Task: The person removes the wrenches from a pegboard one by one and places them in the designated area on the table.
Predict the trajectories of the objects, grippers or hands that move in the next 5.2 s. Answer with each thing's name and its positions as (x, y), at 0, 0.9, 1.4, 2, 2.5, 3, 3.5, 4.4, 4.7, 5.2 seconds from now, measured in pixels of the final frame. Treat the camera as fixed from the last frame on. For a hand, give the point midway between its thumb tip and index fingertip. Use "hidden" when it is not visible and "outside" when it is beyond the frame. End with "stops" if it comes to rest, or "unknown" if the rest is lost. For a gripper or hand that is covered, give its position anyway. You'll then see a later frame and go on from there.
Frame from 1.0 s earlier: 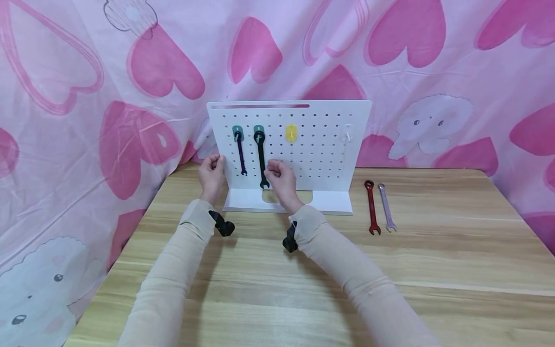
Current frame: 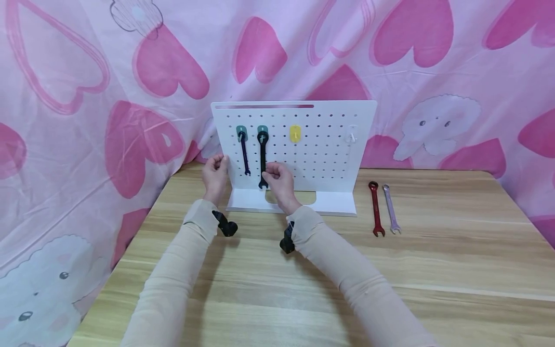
large black wrench: (263, 160) (262, 163) (263, 165) (264, 167) (264, 168) (264, 170) (264, 171) (263, 174) (263, 176) (262, 179)
right hand: (264, 169) (262, 169) (263, 171) (264, 173) (264, 174) (264, 177) (264, 177) (263, 182) stops

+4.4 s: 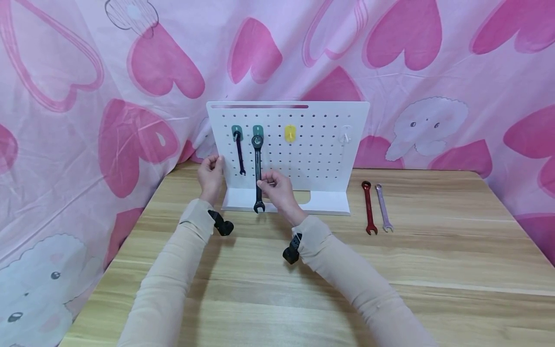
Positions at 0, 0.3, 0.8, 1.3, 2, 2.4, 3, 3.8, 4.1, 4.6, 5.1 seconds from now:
large black wrench: (258, 173) (258, 176) (257, 178) (256, 177) (261, 173) (274, 178) (299, 188) (343, 196) (362, 199) (392, 204) (401, 209)
right hand: (258, 181) (258, 183) (257, 184) (255, 182) (261, 178) (274, 184) (299, 193) (345, 201) (365, 203) (395, 209) (404, 214)

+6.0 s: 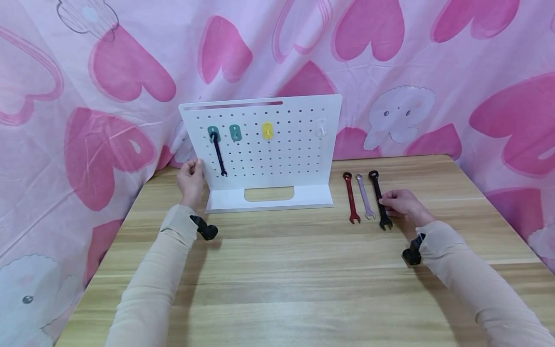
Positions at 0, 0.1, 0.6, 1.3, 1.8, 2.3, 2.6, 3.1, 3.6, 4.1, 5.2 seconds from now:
right hand: (384, 203) (384, 203) (383, 202) (382, 203) (382, 203) (382, 203) (381, 203) (383, 202) (361, 185) (309, 178) (248, 173)

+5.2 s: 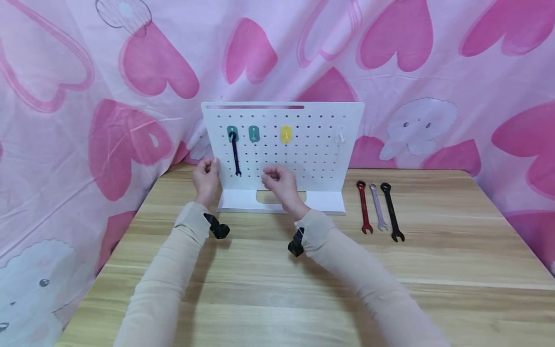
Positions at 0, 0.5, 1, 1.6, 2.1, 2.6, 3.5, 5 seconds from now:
right hand: (263, 174) (254, 169) (244, 164) (239, 161) (236, 163) (234, 163) (232, 163) (234, 167)

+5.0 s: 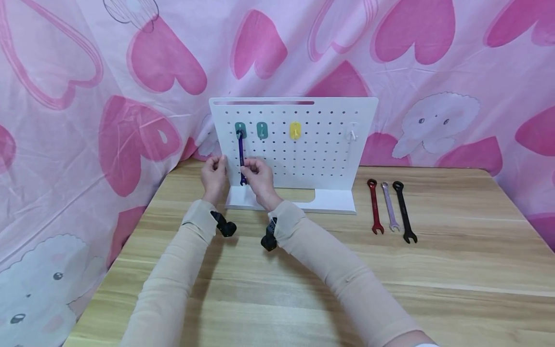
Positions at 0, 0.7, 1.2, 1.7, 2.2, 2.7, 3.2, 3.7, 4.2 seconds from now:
small dark purple wrench: (241, 158) (241, 162) (241, 164) (241, 165) (239, 165) (237, 161) (252, 161) (295, 156) (348, 156)
right hand: (241, 165) (241, 169) (241, 172) (240, 173) (239, 172) (235, 168) (253, 169) (296, 166) (348, 164)

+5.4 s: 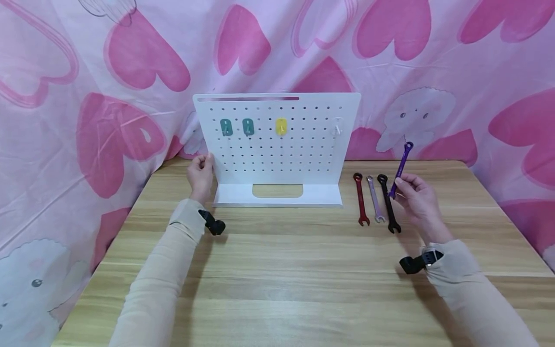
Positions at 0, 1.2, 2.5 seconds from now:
small dark purple wrench: (401, 170) (403, 196) (400, 200)
right hand: (401, 179) (406, 201) (404, 205)

